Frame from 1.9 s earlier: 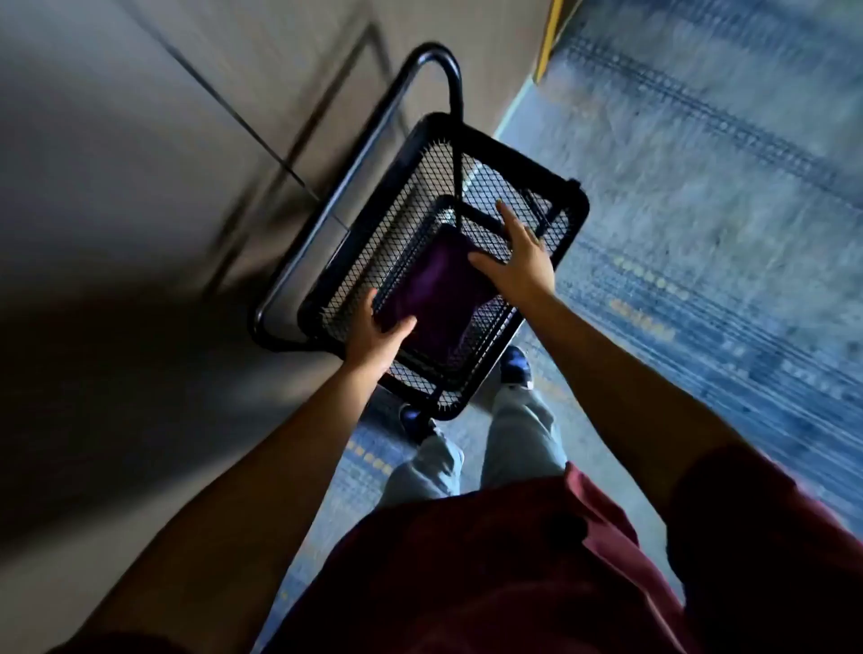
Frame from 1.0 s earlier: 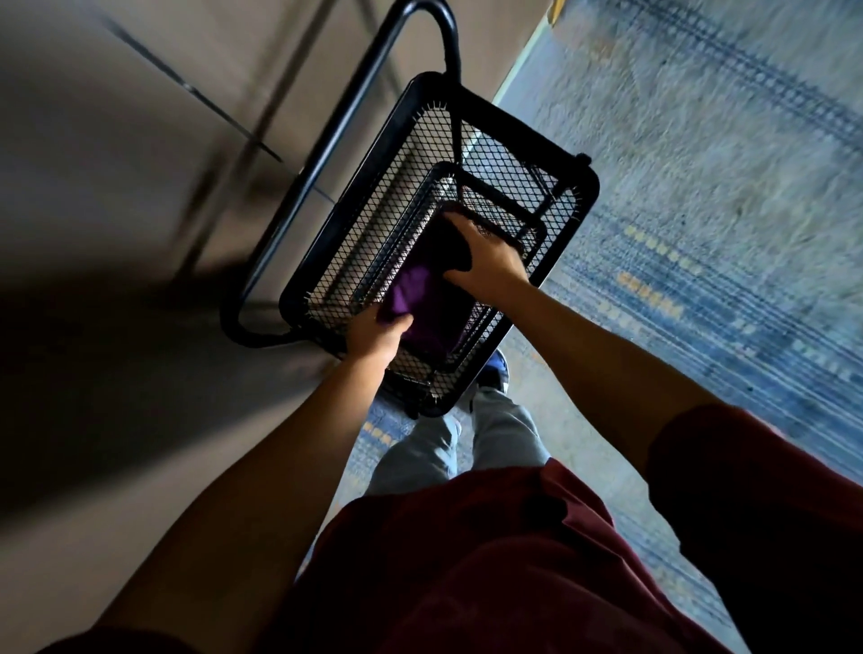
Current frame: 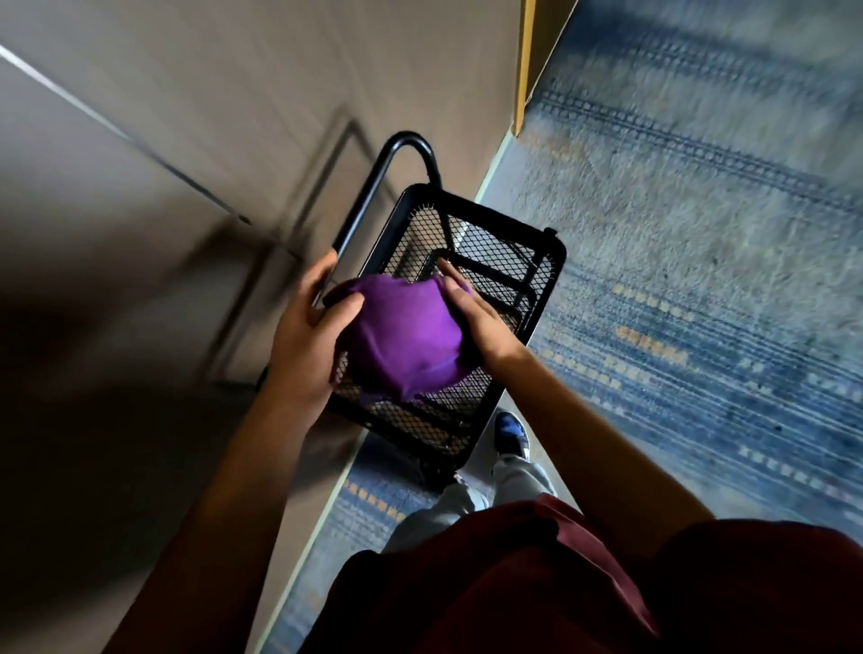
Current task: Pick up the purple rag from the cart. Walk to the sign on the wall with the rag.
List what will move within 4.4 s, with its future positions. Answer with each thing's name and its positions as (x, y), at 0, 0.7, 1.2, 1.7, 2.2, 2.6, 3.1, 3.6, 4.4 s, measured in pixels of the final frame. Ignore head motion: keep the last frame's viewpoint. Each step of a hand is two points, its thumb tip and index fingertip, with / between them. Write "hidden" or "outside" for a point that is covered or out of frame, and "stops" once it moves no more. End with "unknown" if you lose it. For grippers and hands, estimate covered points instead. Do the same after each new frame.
purple rag: (405, 334) (354, 329) (283, 388) (266, 426) (291, 438) (359, 450) outside outside outside
left hand: (355, 302)/(342, 262) (322, 318)/(256, 253) (249, 348)/(192, 273) (233, 389)/(242, 368) (233, 419)/(226, 391) (285, 437)/(298, 398) outside outside outside
right hand: (437, 283)/(434, 269) (421, 280)/(436, 235) (379, 346)/(434, 279) (324, 399)/(336, 361) (350, 373)/(349, 332) (418, 363)/(390, 340) (199, 611)/(183, 568) outside outside

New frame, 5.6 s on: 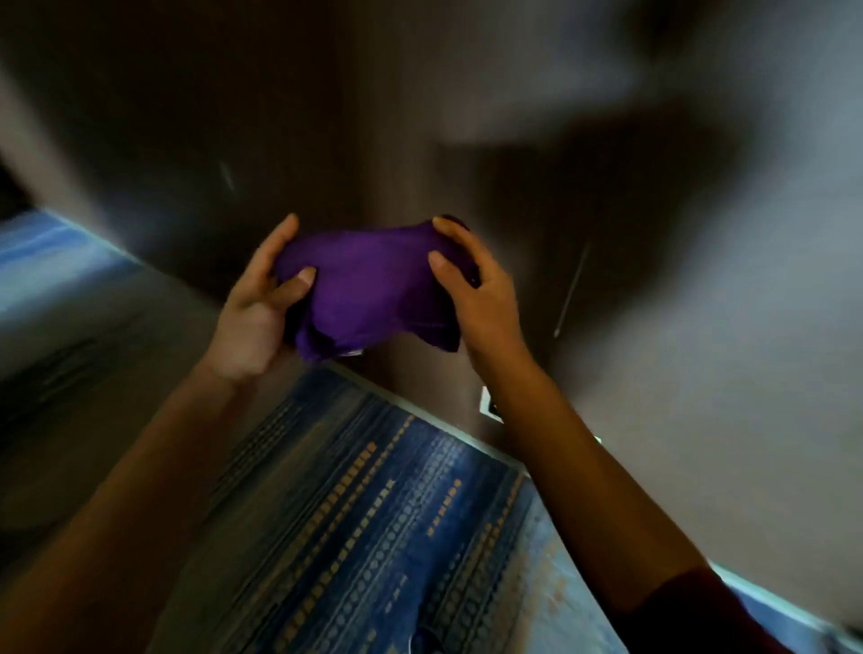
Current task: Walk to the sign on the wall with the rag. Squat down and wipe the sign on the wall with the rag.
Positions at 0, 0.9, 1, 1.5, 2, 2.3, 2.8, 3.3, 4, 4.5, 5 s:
purple rag: (375, 286) (649, 336) (629, 338) (556, 414) (502, 420) (490, 385) (512, 432) (508, 421) (489, 451) (489, 455) (496, 445)
left hand: (311, 276)/(295, 223) (644, 287)/(666, 287) (639, 293)/(652, 296) (564, 380)/(591, 380) (525, 392)/(546, 402) (509, 362)/(524, 368) (523, 415)/(535, 423) (512, 402)/(517, 405) (492, 441)/(507, 441) (491, 450)/(507, 452) (506, 437)/(523, 440)
right hand: (428, 256)/(430, 223) (687, 356)/(732, 348) (661, 363)/(697, 351) (580, 460)/(609, 456) (502, 459)/(524, 451) (492, 418)/(510, 422) (509, 457)/(524, 459) (518, 446)/(526, 440) (496, 455)/(503, 450) (509, 472)/(522, 476) (501, 475)/(520, 497)

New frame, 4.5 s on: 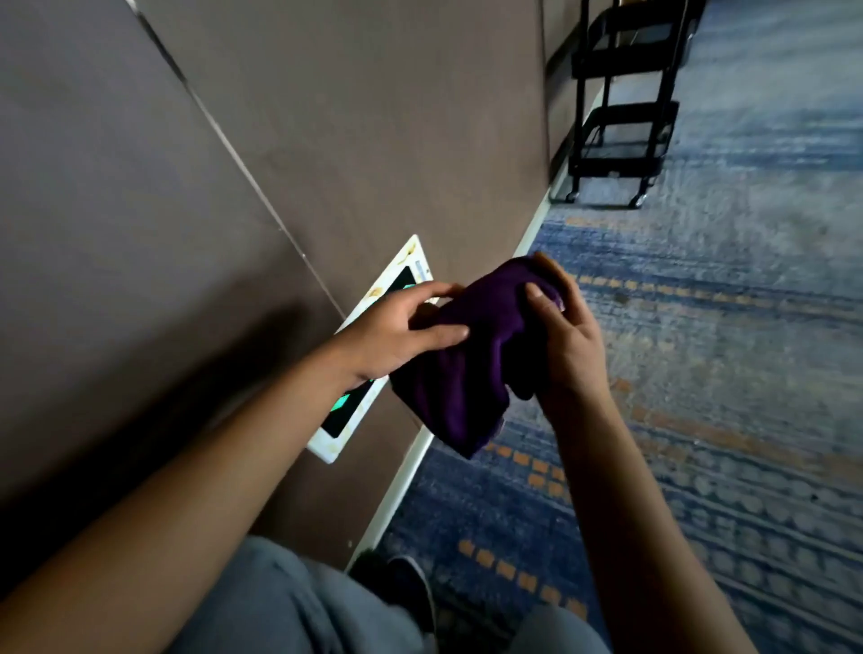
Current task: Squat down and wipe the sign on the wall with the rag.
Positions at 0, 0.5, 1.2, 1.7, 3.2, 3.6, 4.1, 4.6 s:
purple rag: (475, 353) (440, 357) (452, 369) (461, 360) (428, 307) (426, 283) (408, 287) (410, 285)
left hand: (468, 334)/(474, 295) (424, 327)/(437, 279) (449, 339)/(455, 274) (434, 321)/(430, 257) (374, 253)/(399, 213) (370, 249)/(397, 199) (365, 247)/(388, 203) (366, 247)/(389, 209)
right hand: (526, 289)/(533, 257) (520, 332)/(560, 300) (468, 310)/(503, 292) (490, 317)/(497, 300) (436, 274)/(457, 257) (430, 255)/(444, 231) (408, 266)/(418, 238) (412, 243)/(430, 222)

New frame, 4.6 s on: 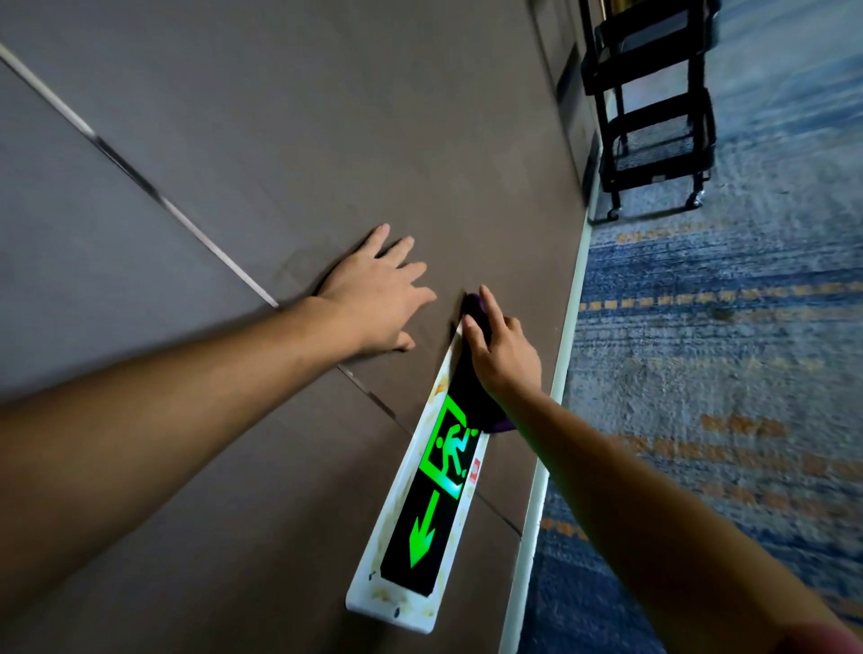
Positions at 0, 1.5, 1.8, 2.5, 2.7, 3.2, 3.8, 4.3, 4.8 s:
purple rag: (477, 367) (474, 386) (477, 385) (478, 390) (463, 428) (477, 415) (436, 502) (452, 450) (461, 476)
left hand: (420, 340)/(436, 287) (415, 345)/(442, 289) (415, 346)/(446, 293) (413, 364)/(441, 306) (416, 368)/(441, 311) (408, 370)/(433, 314) (408, 370)/(434, 320) (397, 390)/(429, 339) (385, 413)/(417, 350)
right hand: (469, 317)/(484, 287) (464, 337)/(465, 308) (464, 338)/(463, 313) (469, 344)/(474, 316) (447, 382)/(449, 348) (473, 367)/(486, 335) (425, 452)/(424, 417) (444, 401)/(446, 374) (465, 429)/(470, 392)

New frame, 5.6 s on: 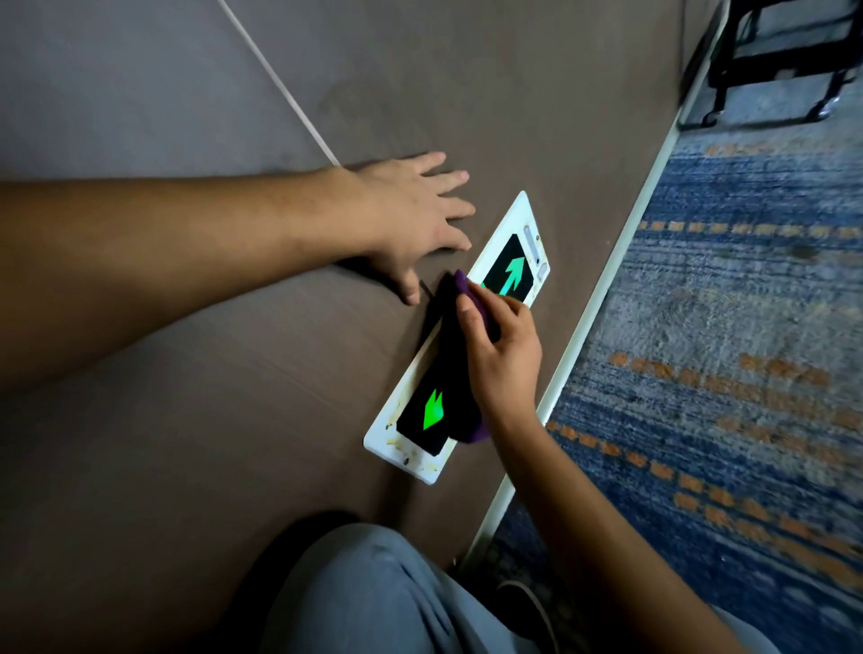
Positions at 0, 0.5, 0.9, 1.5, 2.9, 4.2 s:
purple rag: (462, 361) (438, 436) (463, 400) (412, 485) (432, 527) (442, 438)
left hand: (421, 299)/(472, 235) (416, 297)/(460, 237) (392, 326)/(427, 266) (396, 338)/(428, 260) (389, 359)/(435, 281) (389, 356)/(434, 278)
right hand: (462, 303)/(467, 283) (423, 387)/(427, 361) (458, 341)/(470, 311) (405, 428)/(406, 397) (419, 474)/(424, 439) (448, 370)/(450, 344)

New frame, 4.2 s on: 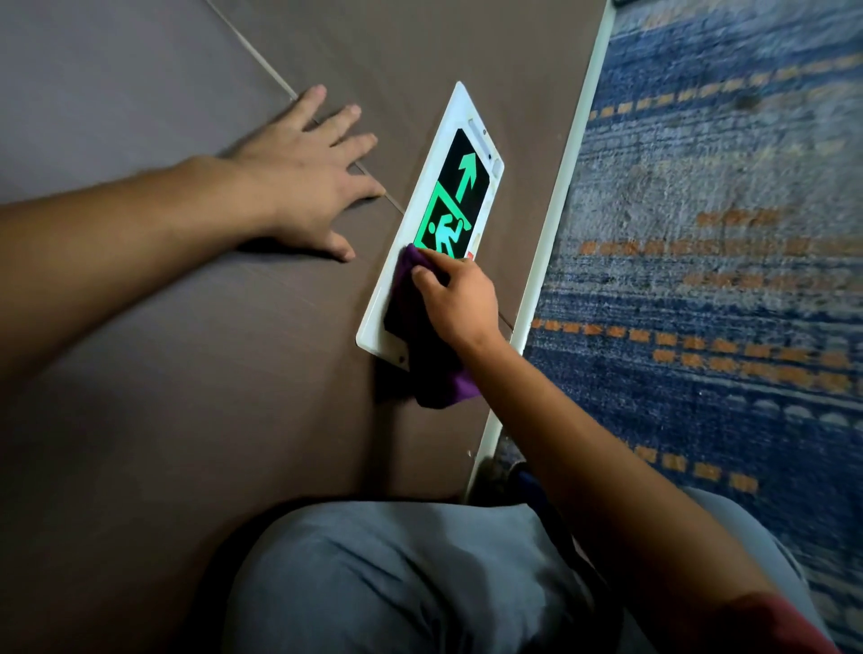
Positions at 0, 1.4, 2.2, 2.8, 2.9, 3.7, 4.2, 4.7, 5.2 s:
purple rag: (429, 330) (435, 420) (467, 346) (444, 413) (449, 417) (447, 417) (464, 346) (447, 429) (439, 419)
left hand: (361, 254)/(387, 175) (367, 261)/(395, 186) (371, 255)/(395, 181) (372, 260)/(400, 185) (372, 260)/(400, 185) (376, 263)/(406, 192) (375, 264)/(405, 193) (379, 266)/(406, 195) (382, 268)/(410, 203)
right hand: (421, 265)/(419, 244) (426, 379)/(426, 353) (470, 291)/(470, 279) (440, 367)/(443, 348) (443, 369)/(444, 350) (435, 381)/(436, 345) (462, 307)/(466, 279) (433, 415)/(425, 383) (427, 401)/(422, 367)

